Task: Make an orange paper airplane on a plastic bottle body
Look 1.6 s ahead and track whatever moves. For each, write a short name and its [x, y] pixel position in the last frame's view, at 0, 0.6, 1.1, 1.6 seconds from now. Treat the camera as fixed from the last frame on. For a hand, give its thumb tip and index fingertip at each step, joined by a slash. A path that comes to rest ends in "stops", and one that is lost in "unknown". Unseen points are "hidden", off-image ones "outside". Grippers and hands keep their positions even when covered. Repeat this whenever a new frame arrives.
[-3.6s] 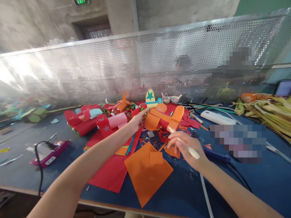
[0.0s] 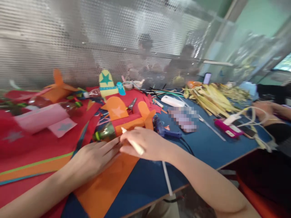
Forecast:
white pen: [133, 142] [140, 137] [141, 136] [138, 140]
left hand: [112, 153]/[120, 149] [118, 161]/[123, 150] [120, 168]/[126, 152] [121, 168]/[126, 154]
right hand: [123, 148]/[121, 143] [131, 138]/[135, 139] [130, 135]/[138, 138] [127, 141]/[136, 141]

